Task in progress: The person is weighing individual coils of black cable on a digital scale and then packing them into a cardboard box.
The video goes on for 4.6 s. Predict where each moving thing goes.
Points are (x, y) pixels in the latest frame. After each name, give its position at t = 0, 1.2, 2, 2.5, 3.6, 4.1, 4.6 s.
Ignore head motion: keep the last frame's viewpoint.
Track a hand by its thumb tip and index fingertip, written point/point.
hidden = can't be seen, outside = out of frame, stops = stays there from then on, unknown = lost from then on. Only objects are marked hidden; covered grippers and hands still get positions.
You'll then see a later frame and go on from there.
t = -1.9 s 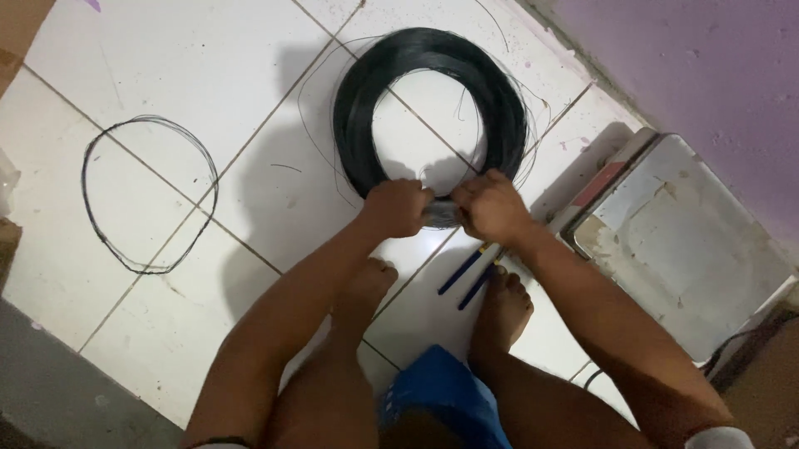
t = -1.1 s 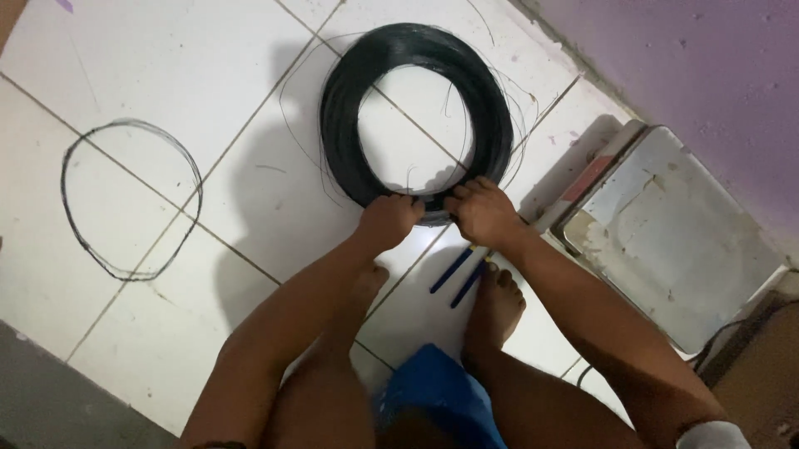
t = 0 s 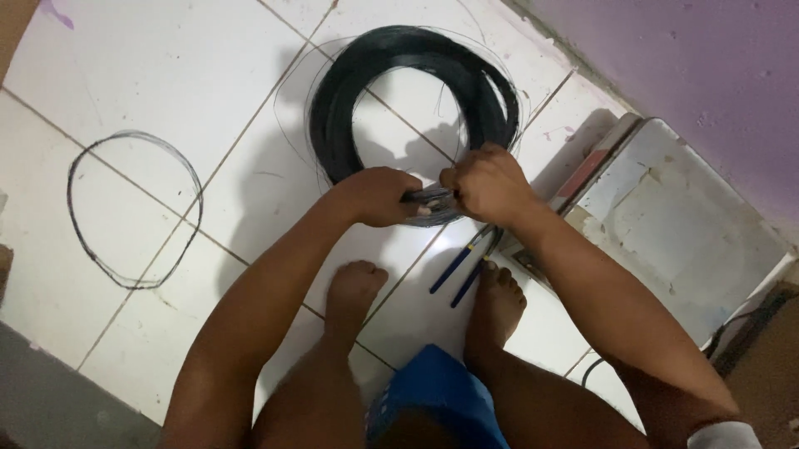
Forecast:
thin coil of black wire: (415, 118) (413, 90) (414, 75) (411, 90) (410, 121) (414, 125) (417, 123)
left hand: (421, 213)/(419, 208) (407, 208)/(400, 213) (406, 204)/(398, 202) (406, 212)/(399, 210) (384, 214)/(386, 209) (370, 200)/(367, 203) (382, 211)/(379, 203)
right hand: (454, 197)/(467, 194) (447, 206)/(471, 195) (455, 198)/(469, 185) (451, 205)/(472, 194) (438, 226)/(450, 215) (446, 220)/(456, 212) (455, 211)/(465, 200)

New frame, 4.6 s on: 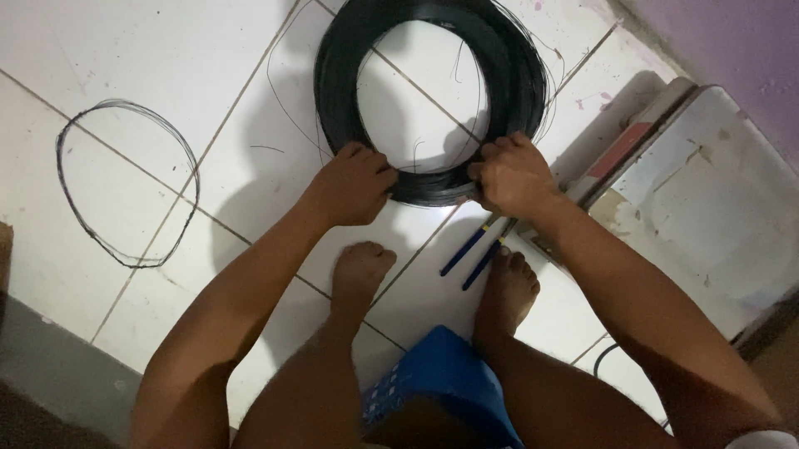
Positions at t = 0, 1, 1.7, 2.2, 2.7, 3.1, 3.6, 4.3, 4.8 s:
thin coil of black wire: (431, 90) (424, 97) (428, 105) (449, 72) outside (448, 36) (388, 25) (405, 75) (370, 76)
blue-handled cutting pliers: (481, 242) (481, 242) (477, 238) (515, 218) (557, 186) (530, 214) (504, 198) (450, 190) (458, 198)
left hand: (391, 190)/(387, 182) (453, 220)/(434, 216) (462, 226)/(438, 230) (473, 155)/(455, 166) (452, 6)/(432, 57) (448, 69)/(415, 53) (397, 48)/(404, 72) (470, 134)/(430, 128) (357, 48)/(369, 84)
right hand: (471, 191)/(482, 179) (466, 229)/(509, 185) (454, 228)/(503, 201) (519, 192)/(521, 187) (557, 178)/(552, 171) (540, 177)/(542, 181) (502, 188)/(521, 142) (433, 173)/(473, 115) (439, 193)/(474, 136)

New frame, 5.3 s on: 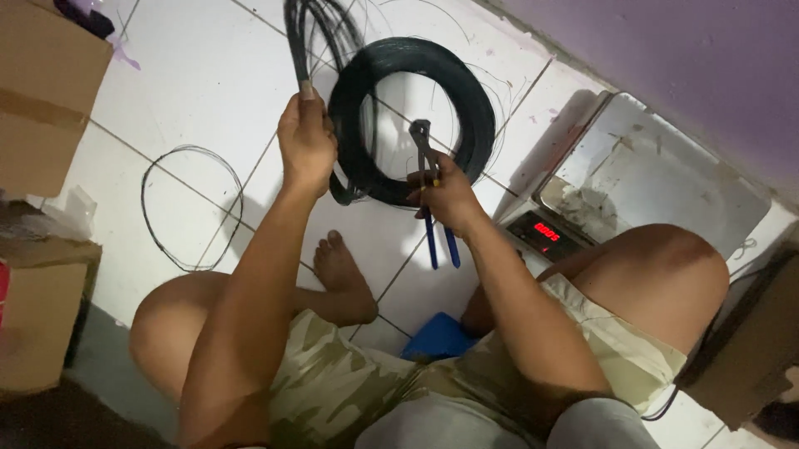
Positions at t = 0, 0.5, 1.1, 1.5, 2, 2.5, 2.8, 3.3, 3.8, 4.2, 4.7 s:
thin coil of black wire: (330, 94) (343, 101) (367, 107) (369, 106) (322, 119) (316, 128) (317, 139) (310, 157) (294, 156) (302, 147) (306, 148)
blue-handled cutting pliers: (432, 192) (464, 189) (399, 177) (404, 173) (425, 192) (439, 193) (440, 195) (443, 198) (454, 184) (390, 202) (375, 210)
left hand: (305, 92)/(325, 111) (328, 110)/(347, 130) (357, 121)/(374, 138) (383, 124)/(382, 142) (310, 117)/(325, 137) (306, 129)/(317, 152) (304, 141)/(316, 162) (300, 166)/(311, 188) (297, 166)/(313, 183) (314, 161)/(329, 182) (331, 156)/(340, 173)
right hand: (421, 199)/(427, 153) (444, 184)/(463, 167) (374, 190)/(385, 149) (393, 192)/(388, 141) (419, 191)/(425, 160) (433, 203)/(451, 179) (435, 204)/(459, 176) (435, 219)/(459, 203) (445, 196)/(446, 188) (393, 229)/(385, 209) (382, 240)/(362, 216)

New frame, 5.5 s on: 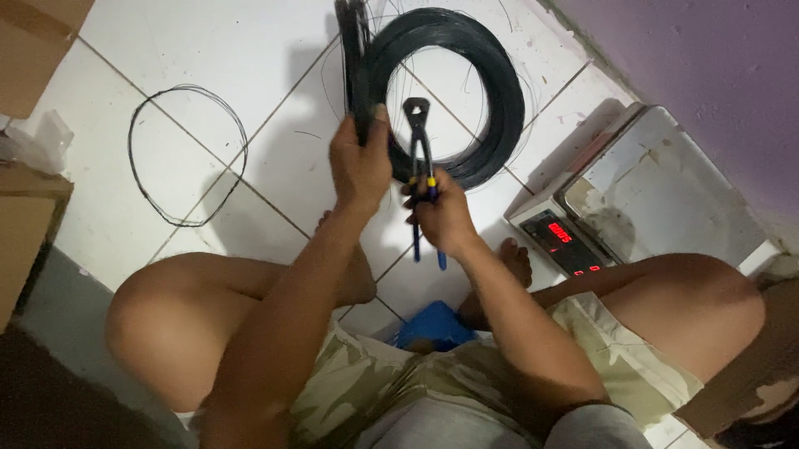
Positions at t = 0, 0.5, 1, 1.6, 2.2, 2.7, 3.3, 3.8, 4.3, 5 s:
thin coil of black wire: (361, 90) (315, 96) (317, 91) (299, 76) (265, 126) (292, 102) (318, 75) (284, 70) (257, 68) (273, 71)
blue-handled cutting pliers: (423, 181) (457, 167) (452, 162) (449, 161) (443, 160) (487, 160) (489, 189) stops
left hand: (379, 108)/(385, 130) (319, 100)/(326, 131) (311, 92)/(311, 130) (280, 73)/(280, 114) (223, 114)/(209, 159) (279, 94)/(280, 131) (296, 63)/(302, 100) (252, 80)/(269, 108) (224, 68)/(240, 106) (247, 68)/(257, 108)
right hand: (419, 204)/(413, 188) (445, 183)/(465, 167) (444, 200)/(461, 175) (444, 198)/(455, 180) (443, 197)/(448, 181) (467, 192)/(505, 168) (454, 200)/(507, 199) (392, 172)/(398, 173) (437, 167)/(433, 164) (388, 193)/(390, 196)

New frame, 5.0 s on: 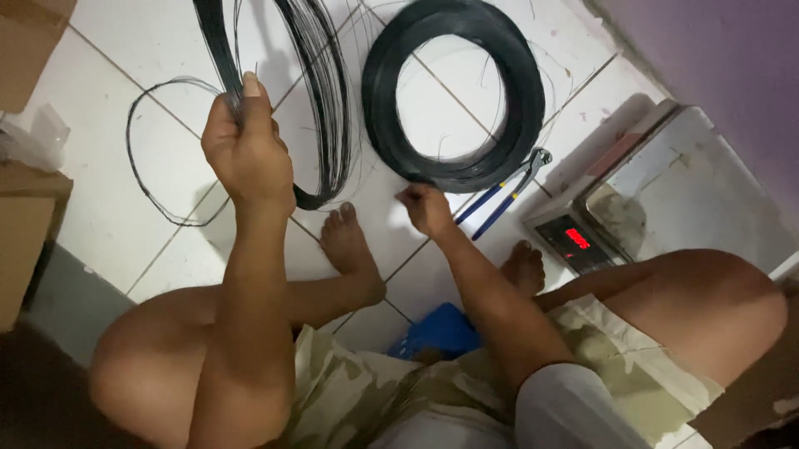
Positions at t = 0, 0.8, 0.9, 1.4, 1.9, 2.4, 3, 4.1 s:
thin coil of black wire: (277, 85) (317, 102) (328, 100) (342, 103) (356, 148) (350, 166) (340, 161) (167, 217)
left hand: (248, 82)/(259, 126) (292, 88)/(299, 134) (305, 87)/(313, 125) (318, 84)/(328, 123) (375, 122)/(381, 150) (334, 120)/(364, 155) (340, 118)/(347, 150) (150, 188)/(172, 214)
right hand: (398, 195)/(400, 198) (448, 197)/(479, 185) (459, 210)/(483, 194) (455, 206)/(462, 199) (380, 191)/(383, 174) (363, 221)/(376, 185) (371, 232)/(369, 229) (290, 247)/(291, 242)

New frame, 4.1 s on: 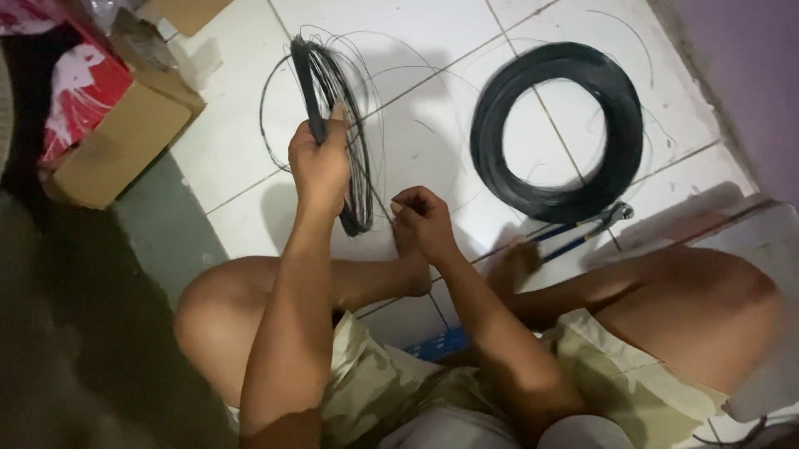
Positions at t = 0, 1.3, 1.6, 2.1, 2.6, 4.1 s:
thin coil of black wire: (335, 135) (323, 162) (313, 162) (234, 173) (152, 237) (304, 166)
left hand: (334, 106)/(339, 134) (294, 155)/(302, 181) (284, 148)/(297, 179) (226, 162)/(246, 170) (173, 223)/(169, 225) (313, 124)/(319, 160)
right hand: (392, 205)/(393, 202) (359, 143)/(349, 112) (337, 162)/(321, 130) (223, 144)/(236, 102) (122, 208)/(99, 155) (348, 114)/(349, 74)

